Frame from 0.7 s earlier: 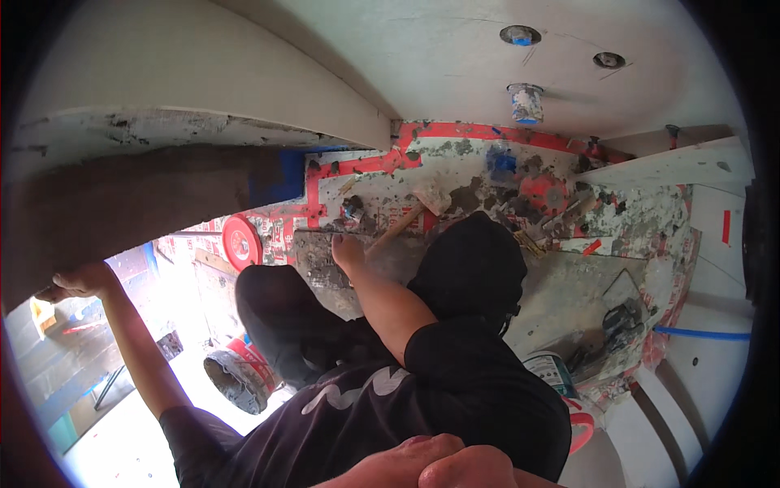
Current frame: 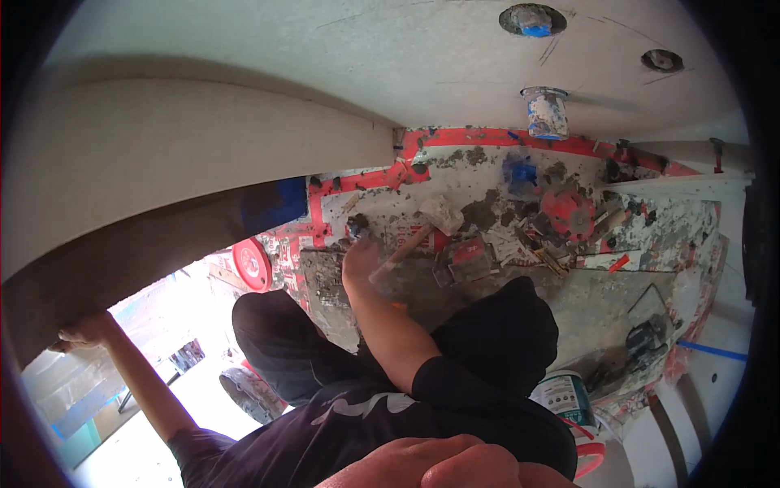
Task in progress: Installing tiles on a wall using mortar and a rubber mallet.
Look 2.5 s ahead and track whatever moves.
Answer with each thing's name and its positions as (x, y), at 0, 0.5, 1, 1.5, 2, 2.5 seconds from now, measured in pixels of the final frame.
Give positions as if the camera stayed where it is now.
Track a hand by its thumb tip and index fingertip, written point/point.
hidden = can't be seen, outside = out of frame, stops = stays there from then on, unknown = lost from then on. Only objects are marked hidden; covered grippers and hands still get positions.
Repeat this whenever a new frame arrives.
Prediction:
white rubber mallet with wooden handle: (419, 237) (423, 231) (401, 224) (358, 260) (351, 245) (352, 241)
left hand: (56, 318)/(42, 331) (59, 324)/(48, 337) (64, 325)/(54, 333) (121, 293)/(74, 295) (102, 251)/(23, 242) (109, 227)/(27, 218)
right hand: (362, 236)/(362, 241) (391, 247)/(403, 251) (403, 212)/(403, 212) (361, 245)/(367, 242) (351, 228)/(357, 227) (354, 224)/(358, 224)

